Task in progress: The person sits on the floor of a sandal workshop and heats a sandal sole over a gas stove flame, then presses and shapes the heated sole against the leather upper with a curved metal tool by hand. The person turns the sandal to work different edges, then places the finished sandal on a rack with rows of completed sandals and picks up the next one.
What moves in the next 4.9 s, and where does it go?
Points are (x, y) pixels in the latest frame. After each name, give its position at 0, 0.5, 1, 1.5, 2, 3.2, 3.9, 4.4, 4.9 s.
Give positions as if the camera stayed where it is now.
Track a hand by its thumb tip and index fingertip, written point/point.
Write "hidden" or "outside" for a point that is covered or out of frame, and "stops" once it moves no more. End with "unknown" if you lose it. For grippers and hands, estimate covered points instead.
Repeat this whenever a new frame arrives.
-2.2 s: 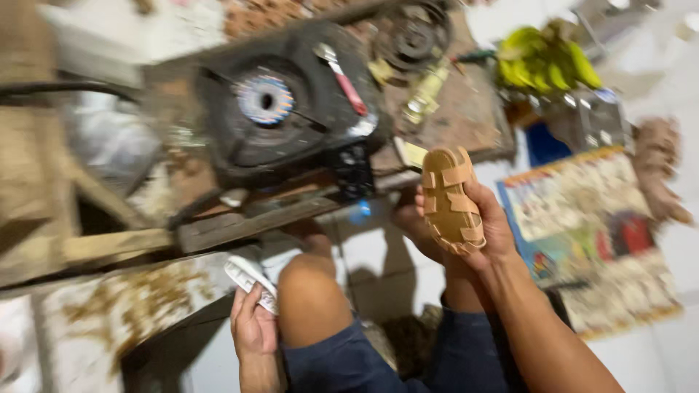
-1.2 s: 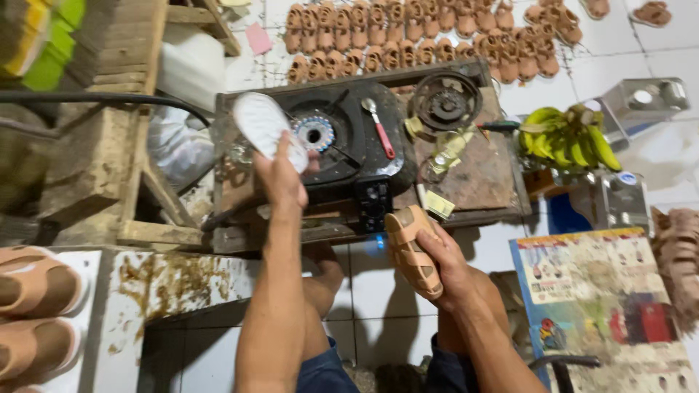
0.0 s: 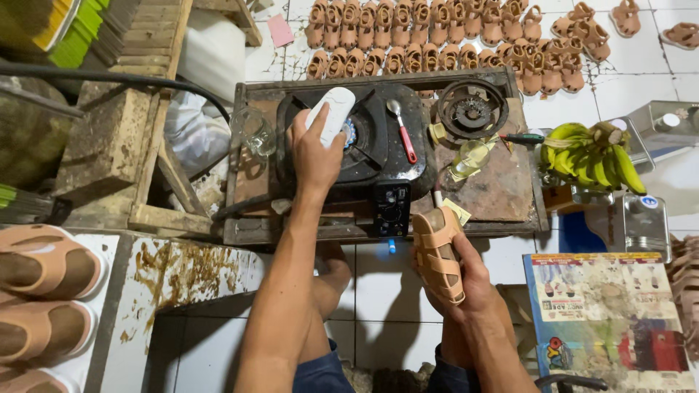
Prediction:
white sandal sole: (330, 116) (303, 132) (307, 135) (263, 160) (267, 163) (345, 249) (407, 377) (398, 368) (406, 391)
tan sandal upper on wooden last: (439, 254) (424, 256) (398, 175) (327, 111) (313, 101) (460, 290) outside (428, 387) outside
left hand: (343, 127)/(320, 86) (319, 150)/(303, 123) (312, 148)/(270, 116) (252, 150)/(250, 136) (243, 149)/(248, 138) (305, 226)/(341, 205) (382, 377)/(401, 319) (378, 361)/(398, 318) outside/(404, 358)
right hand: (461, 233)/(430, 225) (442, 236)/(414, 229) (403, 162)/(396, 166) (325, 128)/(331, 100) (311, 112)/(328, 104) (490, 269)/(441, 251) outside/(467, 358) outside/(449, 353) outside

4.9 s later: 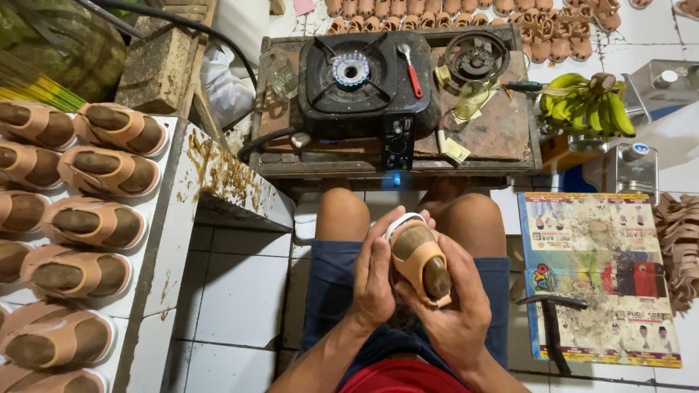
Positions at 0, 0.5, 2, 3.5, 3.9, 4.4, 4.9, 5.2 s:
white sandal sole: (402, 229) (397, 251) (389, 263) (442, 306) (438, 349) (418, 326) (418, 334) (412, 341)
tan sandal upper on wooden last: (421, 262) (414, 287) (405, 299) (442, 351) (453, 382) (422, 369) (423, 376) (421, 376)
left hand: (378, 239)/(402, 211) (371, 266)/(397, 236) (362, 281)/(388, 253) (409, 347)/(433, 300) (423, 377)/(443, 340) (392, 331)/(414, 329) (391, 338)/(413, 340) (418, 372)/(420, 341)
right hand: (397, 288)/(440, 237) (391, 311)/(435, 262) (383, 321)/(421, 273) (456, 359)/(457, 339) (470, 384)/(472, 338) (425, 365)/(443, 331) (426, 373)/(442, 337) (426, 371)/(439, 316)

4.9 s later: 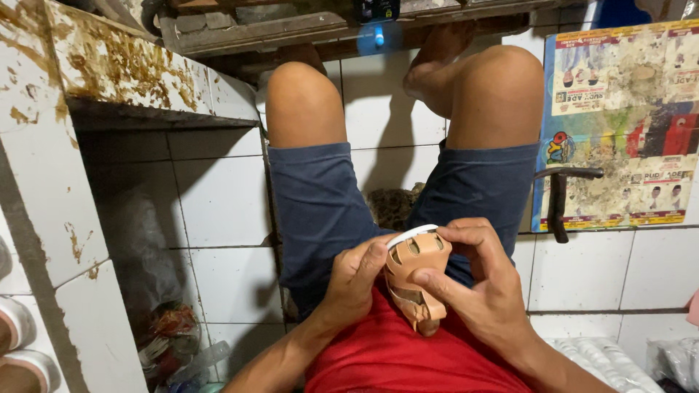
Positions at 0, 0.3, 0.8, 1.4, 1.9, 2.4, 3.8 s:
white sandal sole: (412, 235) (404, 243) (404, 140) (410, 97) (431, 229) (435, 198) (437, 183)
tan sandal upper on wooden last: (418, 278) (417, 278) (397, 82) (415, 74) (417, 172) (405, 221) (407, 194)
cobbler's hammer with curved metal head: (559, 187) (559, 187) (559, 187) (559, 187) (559, 187) (559, 187) (520, 155)
left hand: (380, 243)/(406, 239) (412, 278)/(414, 240) (420, 156)/(395, 69) (429, 99)/(417, 53) (444, 220)/(395, 136) (395, 225)/(402, 156) (402, 182)/(419, 141)
right hand: (422, 276)/(441, 235) (422, 275)/(436, 209) (409, 207)/(441, 147) (432, 112)/(447, 73) (444, 207)/(421, 190) (457, 215)/(457, 167) (490, 158)/(461, 153)

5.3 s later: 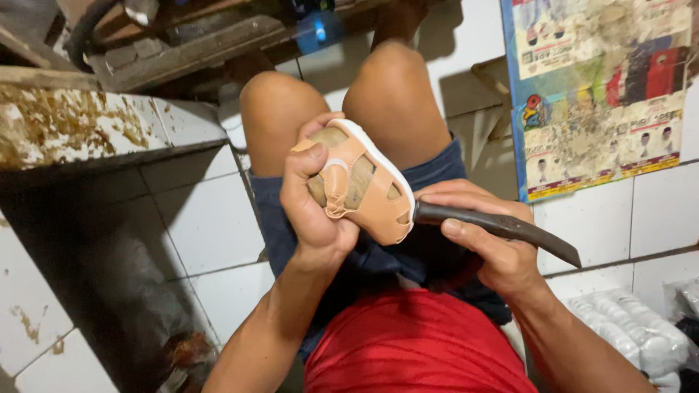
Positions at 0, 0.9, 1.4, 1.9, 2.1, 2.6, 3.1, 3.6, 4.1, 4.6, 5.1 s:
white sandal sole: (384, 164) (389, 195) (405, 204) (396, 199) (397, 192) (396, 190) (391, 176) (389, 170) (389, 181) (392, 177) (384, 167)
tan sandal upper on wooden last: (358, 183) (379, 220) (374, 220) (366, 218) (366, 214) (369, 209) (364, 200) (363, 198) (360, 202) (363, 206) (372, 199)
cobbler's hammer with curved metal head: (497, 226) (495, 160) (479, 143) (484, 186) (494, 208) (496, 221) (487, 234) (484, 211) (487, 189) (479, 163) (505, 159)
left hand: (313, 152)/(337, 120) (401, 245)/(387, 199) (395, 224)/(390, 192) (360, 175)/(377, 174) (358, 170)/(375, 167) (352, 163)/(373, 160) (366, 169)/(367, 158) (364, 168)/(368, 156) (360, 166)/(368, 158) (377, 186)/(374, 170) (399, 202)/(386, 184)
right hand: (455, 231)/(430, 209) (471, 174)/(432, 177) (444, 189)/(412, 179) (434, 210)/(415, 192) (437, 231)/(419, 211) (457, 231)/(431, 220) (426, 232)/(415, 211) (427, 219)/(412, 202) (430, 205)/(413, 187) (435, 178)/(413, 164) (447, 193)/(424, 178)

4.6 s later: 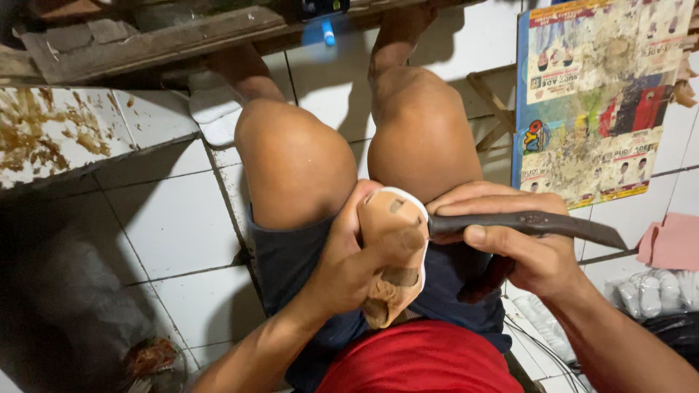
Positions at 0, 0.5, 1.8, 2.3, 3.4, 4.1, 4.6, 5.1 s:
white sandal sole: (425, 227) (415, 214) (422, 234) (419, 218) (394, 164) (391, 180) (412, 182) (410, 223)
tan sandal upper on wooden last: (391, 257) (400, 248) (425, 258) (374, 225) (354, 191) (354, 208) (368, 208) (380, 250)
cobbler's hammer with curved metal head: (524, 225) (550, 222) (532, 210) (514, 252) (510, 282) (521, 246) (529, 227) (531, 257)
left hand: (411, 239)/(400, 213) (435, 259)/(414, 230) (448, 281)/(431, 251) (377, 273)/(334, 152) (366, 183)/(307, 139) (397, 216)/(304, 162) (408, 227)/(335, 155) (361, 232)/(363, 168)
right hand: (474, 235)/(447, 214) (483, 249)/(456, 228) (469, 264)/(461, 254) (507, 244)/(459, 219) (463, 263)/(443, 228) (471, 251)/(443, 230) (475, 241)/(446, 216) (479, 268)/(447, 245)

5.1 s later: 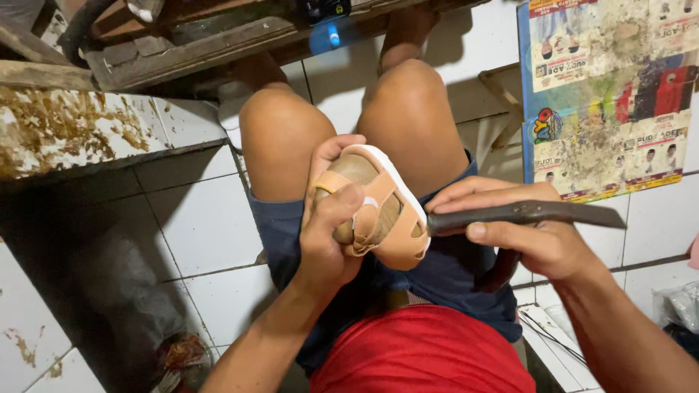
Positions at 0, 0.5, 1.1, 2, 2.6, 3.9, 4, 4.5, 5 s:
white sandal sole: (401, 183) (401, 179) (404, 181) (416, 178) (451, 176) (454, 256) (455, 249) (462, 246) (439, 152)
tan sandal upper on wooden last: (374, 210) (372, 199) (374, 202) (420, 219) (462, 215) (454, 295) (457, 290) (468, 289) (410, 73)
cobbler's hammer with curved metal head: (522, 215) (508, 192) (510, 188) (561, 132) (572, 169) stops
left hand: (352, 187)/(358, 138) (384, 197)/(377, 147) (375, 189)/(378, 140) (451, 272)/(420, 148) (501, 267)/(463, 155) (490, 354)/(473, 242) (493, 356)/(455, 207) (518, 358)/(443, 179) (446, 174)/(448, 112)
right hand: (474, 232)/(443, 212) (445, 212)/(425, 193) (455, 211)/(431, 190) (527, 126)/(526, 107) (498, 246)/(513, 178) (470, 355)/(458, 225) (476, 355)/(472, 219) (481, 349)/(470, 220) (465, 225)/(511, 155)

